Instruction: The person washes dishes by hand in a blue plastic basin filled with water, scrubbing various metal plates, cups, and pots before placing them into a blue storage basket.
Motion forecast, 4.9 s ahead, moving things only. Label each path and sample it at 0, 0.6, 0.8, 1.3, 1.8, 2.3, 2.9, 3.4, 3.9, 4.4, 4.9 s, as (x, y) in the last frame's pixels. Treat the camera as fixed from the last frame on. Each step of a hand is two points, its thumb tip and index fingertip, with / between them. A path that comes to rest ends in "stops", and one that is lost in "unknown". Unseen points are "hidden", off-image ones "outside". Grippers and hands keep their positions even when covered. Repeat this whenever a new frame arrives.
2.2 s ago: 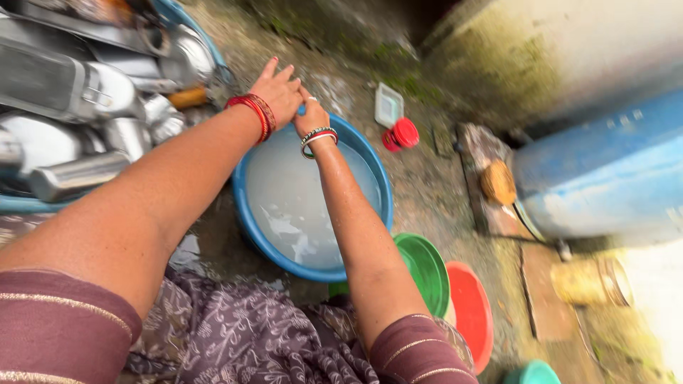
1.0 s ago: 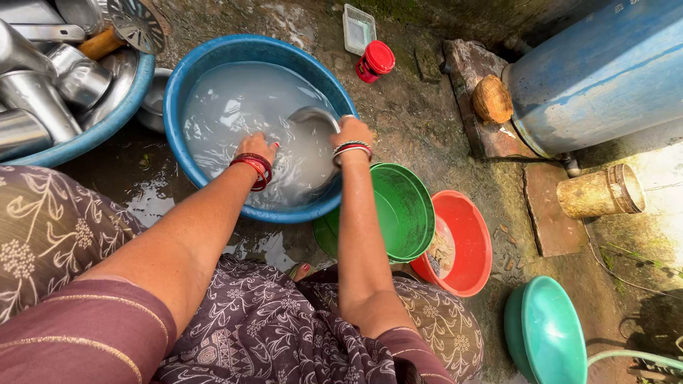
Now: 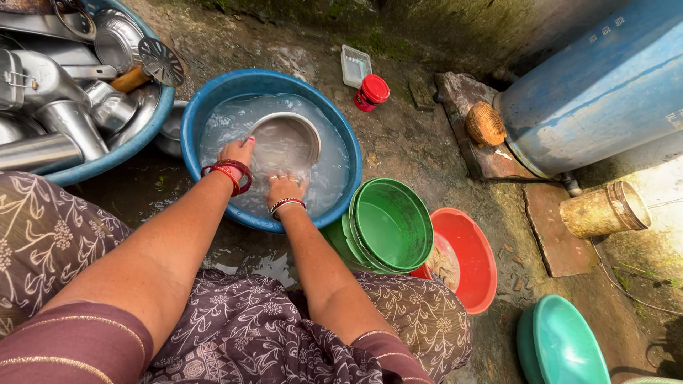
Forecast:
round steel bowl: (283, 146) (271, 144) (254, 130) (271, 111) (284, 99) (271, 95) (272, 117) (279, 114) (313, 99) (270, 104) (292, 106)
left hand: (251, 138)/(246, 149) (249, 132)/(242, 145) (238, 114)/(234, 129) (241, 95)/(243, 107) (254, 80)/(259, 95) (244, 75)/(259, 85) (241, 80)/(243, 102) (263, 60)/(268, 97) (301, 67)/(283, 86) (285, 40)/(274, 84) (290, 53)/(271, 94)
right hand: (269, 193)/(271, 175) (263, 136)/(265, 145) (276, 110)/(265, 115) (251, 117)/(242, 129) (246, 117)/(244, 121) (257, 113)/(259, 122) (304, 166)/(309, 172) (254, 118)/(266, 96) (342, 97)/(323, 97) (273, 104)/(284, 82) (324, 82)/(323, 72)

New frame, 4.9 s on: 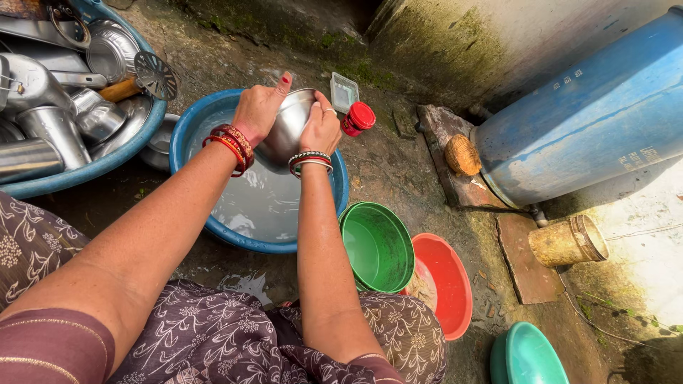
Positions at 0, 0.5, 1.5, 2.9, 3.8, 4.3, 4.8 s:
round steel bowl: (288, 128) (319, 127) (301, 131) (296, 129) (273, 168) (247, 182) (314, 167)
left hand: (289, 79)/(268, 115) (308, 130)/(302, 125) (296, 92)/(287, 111) (269, 110)/(259, 96) (250, 146)/(252, 161) (223, 138)/(236, 157) (278, 134)/(291, 148)
right hand: (319, 107)/(318, 98) (343, 131)/(323, 120) (332, 133)/(313, 125) (342, 137)/(329, 134) (238, 192)/(247, 187) (242, 177)/(248, 170) (354, 142)/(344, 150)

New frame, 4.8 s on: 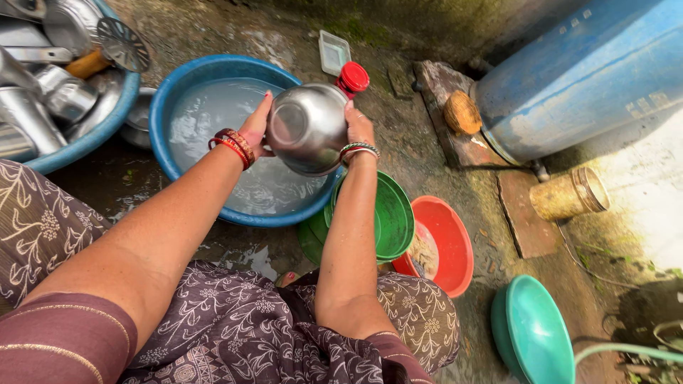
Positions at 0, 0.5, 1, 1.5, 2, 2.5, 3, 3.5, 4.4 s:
round steel bowl: (309, 129) (359, 200) (351, 208) (387, 200) (335, 112) (27, 49) outside outside outside
left hand: (268, 93)/(284, 109) (366, 156)/(358, 162) (358, 156)/(355, 172) (359, 152)/(353, 162) (318, 102)/(298, 93) (31, 35)/outside outside (232, 126)/(225, 120) (245, 164)/(232, 165)
right hand: (351, 101)/(340, 110) (372, 178)/(372, 186) (328, 221)/(336, 214) (422, 182)/(418, 191) (374, 113)/(382, 105) (127, 107)/(169, 54) (53, 92)/(69, 56) (242, 125)/(255, 115) (260, 177)/(260, 179)

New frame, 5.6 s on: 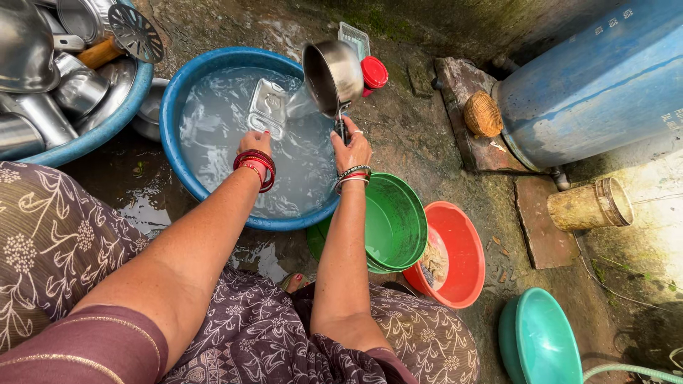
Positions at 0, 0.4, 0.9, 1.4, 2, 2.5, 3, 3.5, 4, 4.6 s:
steel saucepan with black handle: (332, 77) (283, 102) (246, 117) (227, 104) (256, 66) (306, 84) (346, 115) (315, 57) (315, 48) (391, 201)
left hand: (266, 131)/(262, 139) (252, 133)/(248, 141) (243, 127)/(235, 135) (214, 118)/(223, 139) (262, 91)/(263, 95) (288, 116)/(288, 100) (312, 134)/(323, 120) (313, 103)/(309, 84) (323, 101)/(319, 77) (391, 165)/(387, 171)
right hand: (331, 134)/(340, 118) (290, 151)/(297, 138) (255, 152)/(261, 159) (270, 144)/(250, 147) (288, 137)/(265, 134) (348, 101)/(349, 94) (377, 81)/(369, 77) (336, 98)/(322, 87) (303, 117)/(319, 102) (404, 221)/(401, 219)

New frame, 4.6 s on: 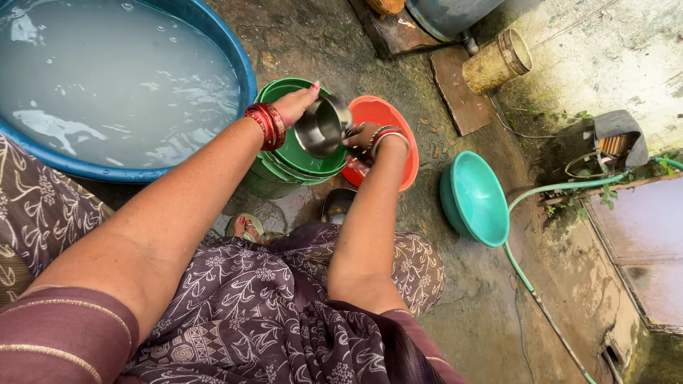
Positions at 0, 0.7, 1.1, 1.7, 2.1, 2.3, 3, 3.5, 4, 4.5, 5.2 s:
steel saucepan with black handle: (322, 126) (327, 78) (325, 53) (324, 92) (306, 49) outside outside outside stops
left hand: (315, 85)/(315, 92) (295, 68)/(282, 74) (308, 62)/(290, 56) (296, 82)/(304, 63) (266, 45)/(269, 38) (184, 1)/outside outside outside (117, 82)/(92, 75) (137, 139)/(126, 140) (147, 136)/(139, 131)
right hand: (343, 144)/(340, 142) (356, 128)/(348, 123) (327, 122)/(321, 107) (296, 128)/(300, 120) (286, 106)/(289, 99) (241, 80)/(246, 67) outside outside (199, 123)/(211, 103) (201, 159)/(207, 149) (186, 146)/(182, 140)

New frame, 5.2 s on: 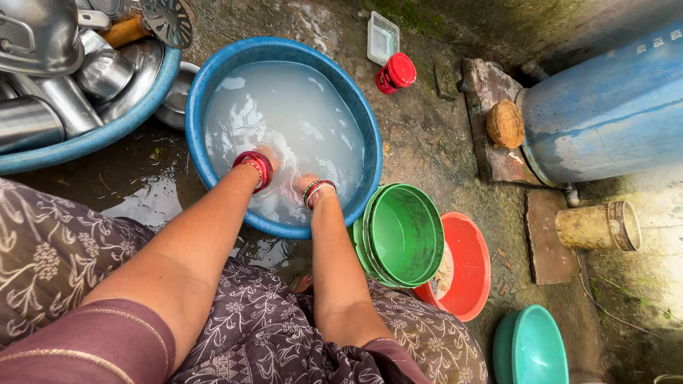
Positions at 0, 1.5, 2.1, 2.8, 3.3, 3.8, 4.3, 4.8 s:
small steel cup: hidden (291, 143) (330, 157) (371, 210) (376, 206) (382, 202) (377, 188) (333, 103)
steel spoon: hidden (321, 123) (360, 149) (393, 212) (396, 224) (399, 236) (369, 233) (339, 165)
left hand: (275, 162)/(269, 155) (287, 107)/(278, 126) (344, 130)/(328, 141) (377, 205)/(376, 202) (387, 188)/(388, 188) (405, 183)/(386, 183) (392, 163)/(377, 174) (306, 73)/(320, 97)
right hand: (293, 179)/(292, 173) (323, 135)/(323, 131) (361, 136)/(356, 140) (381, 208)/(386, 193) (352, 216)/(352, 219) (401, 196)/(394, 199) (373, 208)/(373, 208) (340, 104)/(349, 101)

